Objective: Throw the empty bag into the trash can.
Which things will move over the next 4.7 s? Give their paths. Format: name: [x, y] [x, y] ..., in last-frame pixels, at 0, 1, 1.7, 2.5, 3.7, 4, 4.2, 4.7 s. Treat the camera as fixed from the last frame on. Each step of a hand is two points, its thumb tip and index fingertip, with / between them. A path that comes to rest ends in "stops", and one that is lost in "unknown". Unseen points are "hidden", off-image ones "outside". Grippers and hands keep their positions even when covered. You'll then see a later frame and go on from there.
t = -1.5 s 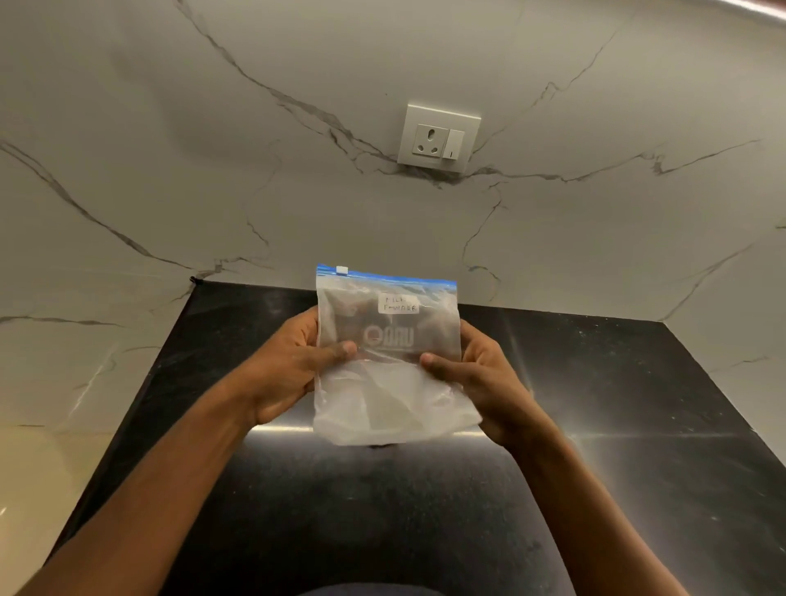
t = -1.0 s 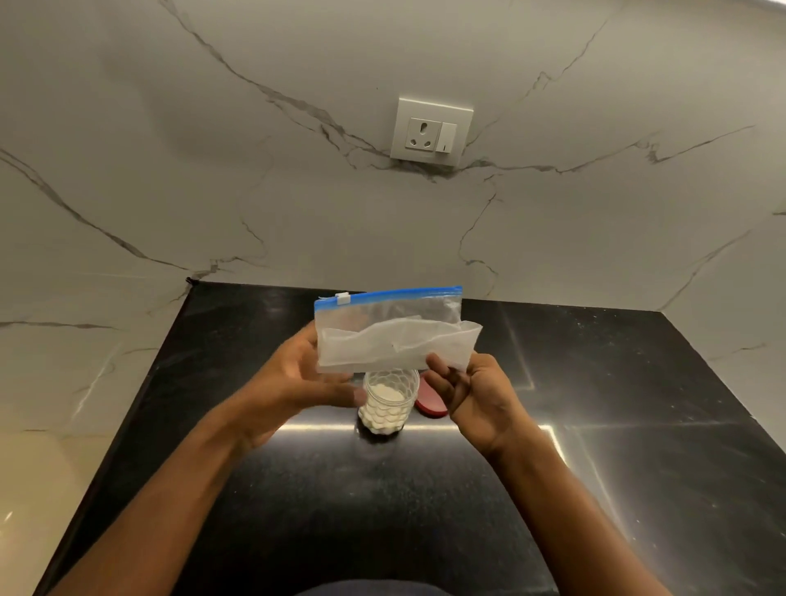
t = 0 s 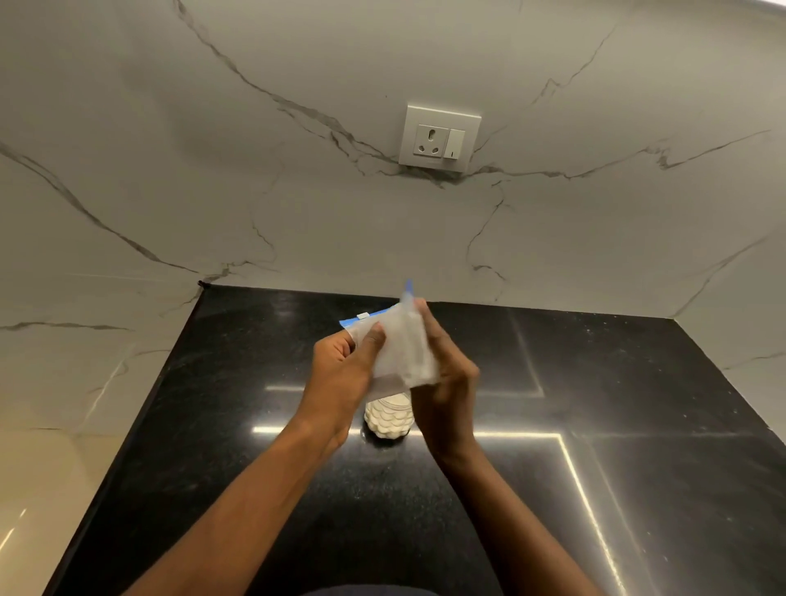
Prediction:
clear zip bag with blue seal: [395, 347] [390, 353] [395, 357] [234, 459] outside outside stops
left hand: [383, 323]/[394, 330] [382, 338]/[389, 322] [372, 353]/[376, 337] [205, 449]/[201, 433] outside outside outside outside
right hand: [404, 346]/[416, 307] [406, 367]/[402, 337] [425, 363]/[404, 355] [255, 447]/[255, 452] outside outside outside outside

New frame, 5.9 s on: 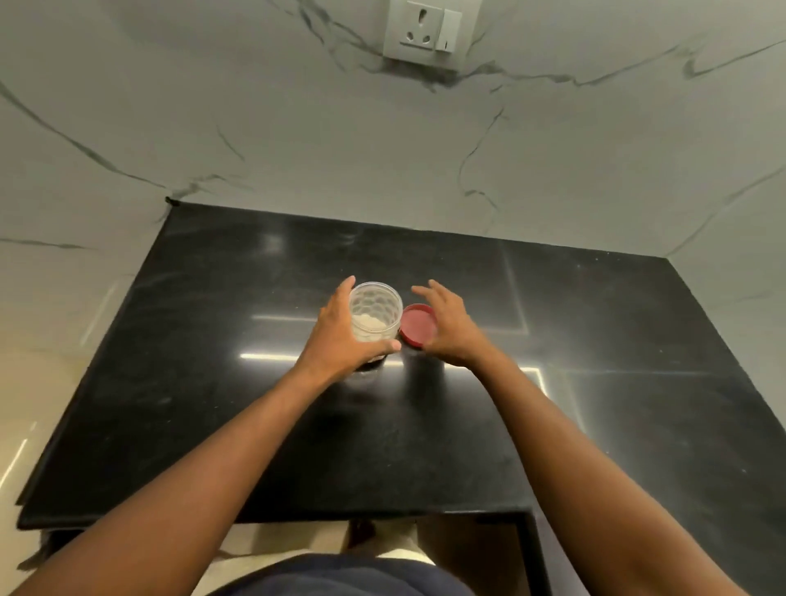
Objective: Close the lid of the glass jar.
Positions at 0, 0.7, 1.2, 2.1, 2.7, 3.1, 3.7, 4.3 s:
red jar lid: [419, 326] [420, 264] [378, 301] [372, 301] [371, 302] [375, 306] stops
left hand: [401, 350]/[352, 279] [398, 343]/[367, 294] stops
right hand: [417, 347]/[416, 291] [400, 272]/[427, 255] [363, 332]/[369, 281] [364, 331]/[353, 272] [365, 336]/[350, 277] [352, 298]/[367, 276] [381, 319]/[349, 294] [382, 337]/[343, 295]

